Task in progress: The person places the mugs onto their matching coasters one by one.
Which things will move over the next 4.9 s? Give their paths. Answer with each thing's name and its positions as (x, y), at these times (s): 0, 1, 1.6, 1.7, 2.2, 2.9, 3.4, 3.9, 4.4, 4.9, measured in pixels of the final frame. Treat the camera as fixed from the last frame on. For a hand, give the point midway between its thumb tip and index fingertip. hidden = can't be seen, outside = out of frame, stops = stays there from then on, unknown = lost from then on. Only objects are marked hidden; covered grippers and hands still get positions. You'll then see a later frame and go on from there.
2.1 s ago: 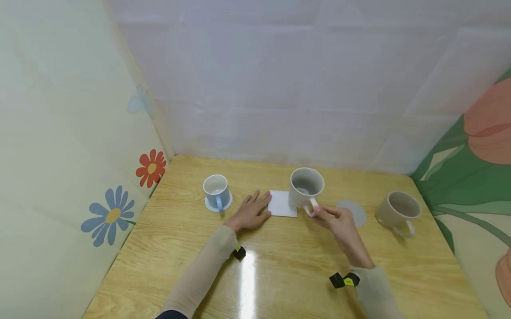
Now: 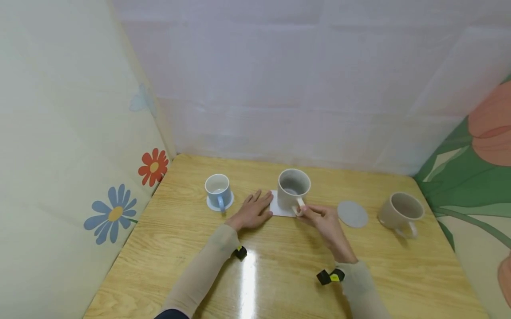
left hand: (277, 204) (277, 204) (277, 204) (277, 204) (277, 204) (277, 205) (277, 205) (276, 204) (274, 200) (271, 194)
right hand: (306, 208) (302, 210) (300, 210) (300, 210) (300, 211) (300, 211) (299, 212) (305, 211) (314, 210) (324, 208)

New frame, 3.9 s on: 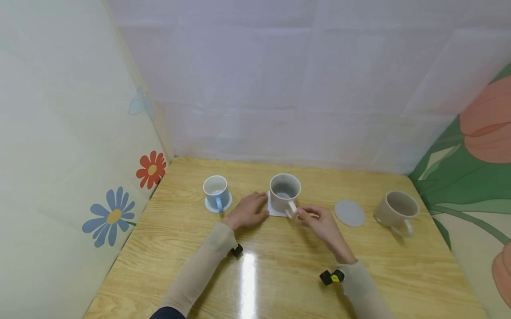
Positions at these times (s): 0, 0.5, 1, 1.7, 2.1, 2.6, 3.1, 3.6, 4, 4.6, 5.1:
left hand: (274, 204) (271, 200) (269, 194) (273, 190) (278, 190) (284, 189) (295, 190) (303, 191) (309, 191) (322, 194) (330, 198)
right hand: (302, 211) (312, 209) (321, 208) (330, 206) (336, 205) (350, 202) (358, 203) (371, 203) (380, 205) (394, 206) (403, 207)

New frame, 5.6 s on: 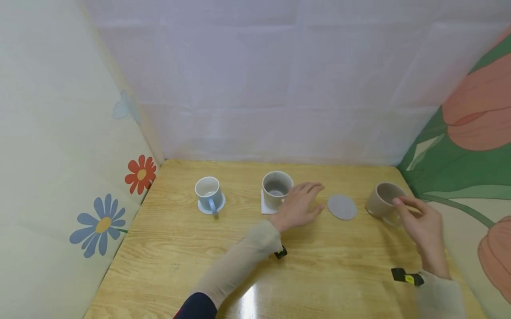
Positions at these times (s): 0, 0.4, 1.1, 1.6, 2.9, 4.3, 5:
beige mug: (386, 201) (386, 201) (386, 201) (386, 201) (385, 199) (391, 198) (395, 196)
left hand: (329, 198) (334, 199) (336, 202) (340, 207) stops
right hand: (401, 201) (407, 204) (414, 210) (417, 216) (400, 217) (405, 216) (410, 215)

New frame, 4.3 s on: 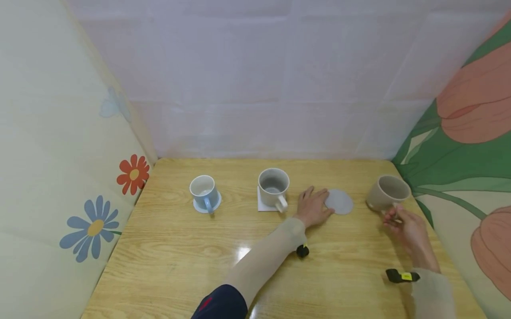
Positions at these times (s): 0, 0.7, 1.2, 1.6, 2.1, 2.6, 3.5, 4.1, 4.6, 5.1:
beige mug: (388, 194) (392, 192) (393, 190) (390, 188) (387, 189) (385, 188) (377, 186) (373, 187) (370, 187) (366, 186)
right hand: (401, 211) (406, 210) (407, 209) (406, 210) (402, 211) (401, 210) (392, 207) (389, 207) (387, 207) (383, 206)

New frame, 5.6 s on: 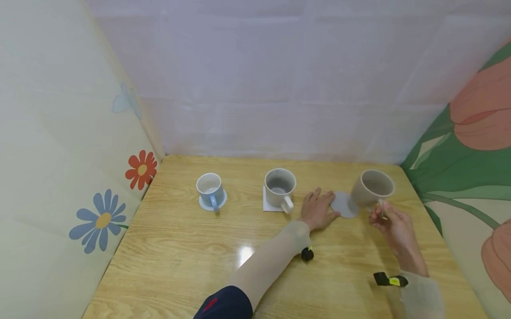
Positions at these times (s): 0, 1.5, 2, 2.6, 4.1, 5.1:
beige mug: (372, 190) (362, 191) (360, 192) (358, 193) (352, 193) (353, 195)
right hand: (388, 210) (378, 210) (375, 211) (372, 212) (364, 212) (363, 212)

